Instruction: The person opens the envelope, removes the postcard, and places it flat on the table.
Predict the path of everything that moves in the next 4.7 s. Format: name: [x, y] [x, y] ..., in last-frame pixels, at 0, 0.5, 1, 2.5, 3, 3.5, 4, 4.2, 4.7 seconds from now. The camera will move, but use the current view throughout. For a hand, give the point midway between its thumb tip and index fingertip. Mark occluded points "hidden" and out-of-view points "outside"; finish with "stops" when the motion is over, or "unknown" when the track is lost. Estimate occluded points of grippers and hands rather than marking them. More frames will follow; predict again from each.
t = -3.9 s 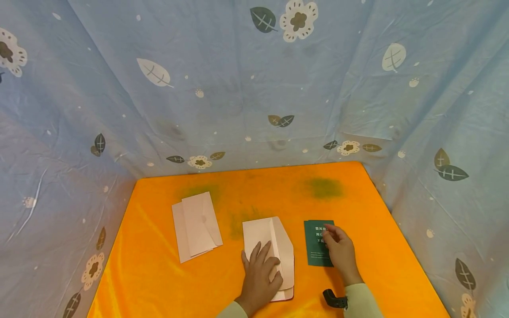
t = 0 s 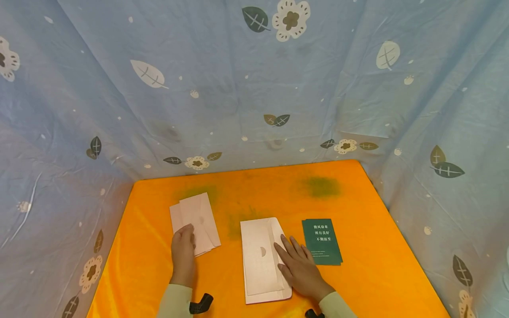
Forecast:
pink envelope: [200, 223] [199, 223] [200, 223] [208, 221] [209, 220] [207, 217] [211, 215] [217, 217] [230, 223]
left hand: [190, 227] [185, 229] [182, 229] [195, 228] [197, 225] [196, 224] [199, 221] [205, 222] [216, 226]

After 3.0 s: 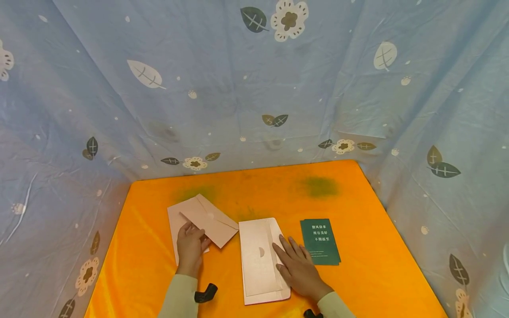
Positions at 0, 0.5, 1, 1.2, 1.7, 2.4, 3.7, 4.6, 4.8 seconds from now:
pink envelope: [207, 221] [205, 218] [209, 216] [215, 218] [228, 224] [248, 241] [257, 248] stops
left hand: [195, 225] [194, 225] [197, 222] [203, 223] [214, 227] [233, 240] [241, 247] [256, 261] [256, 261]

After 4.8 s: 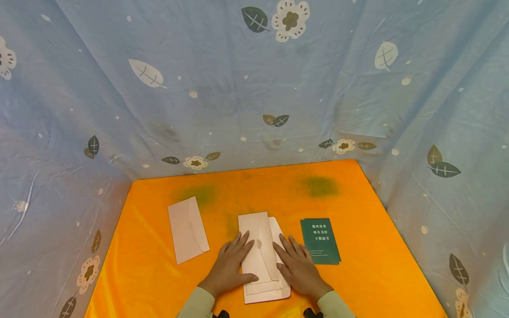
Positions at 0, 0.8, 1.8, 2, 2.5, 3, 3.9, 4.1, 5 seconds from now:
right hand: [277, 256] [276, 255] [266, 257] [266, 257] [267, 257] [267, 257] [276, 253] [276, 252] [281, 252]

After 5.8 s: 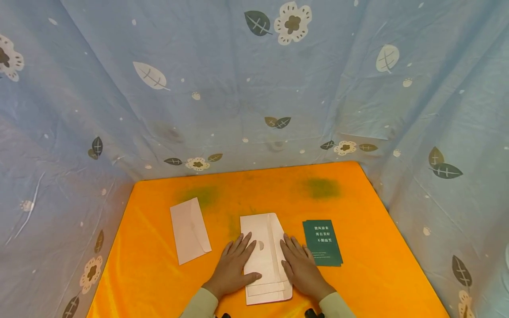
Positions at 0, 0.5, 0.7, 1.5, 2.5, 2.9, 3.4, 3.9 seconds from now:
left hand: [259, 259] [263, 255] [264, 254] [268, 254] [274, 259] [277, 265] stops

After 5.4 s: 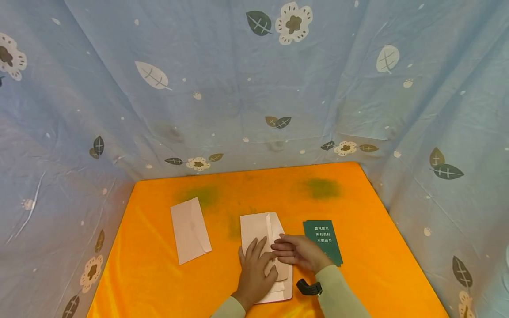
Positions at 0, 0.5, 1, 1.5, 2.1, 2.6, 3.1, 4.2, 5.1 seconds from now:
blue postcard: hidden hidden hidden [269, 239] [271, 244] [273, 247] [277, 250] [287, 243] [297, 241]
right hand: [279, 241] [272, 243] [270, 243] [269, 245] [273, 246] [278, 245] [286, 245] [301, 238] [312, 236]

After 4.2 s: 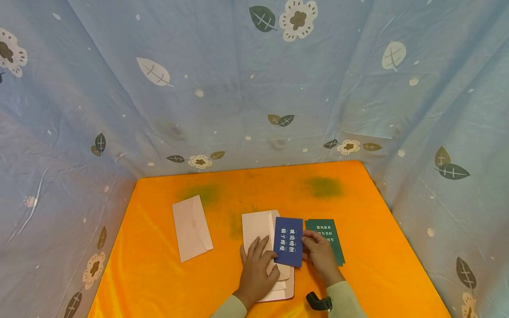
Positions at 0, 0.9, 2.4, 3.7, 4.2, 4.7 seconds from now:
blue postcard: [289, 242] [298, 240] [322, 242] stops
right hand: [303, 237] [314, 235] [337, 234] [332, 233] [309, 236] [289, 249]

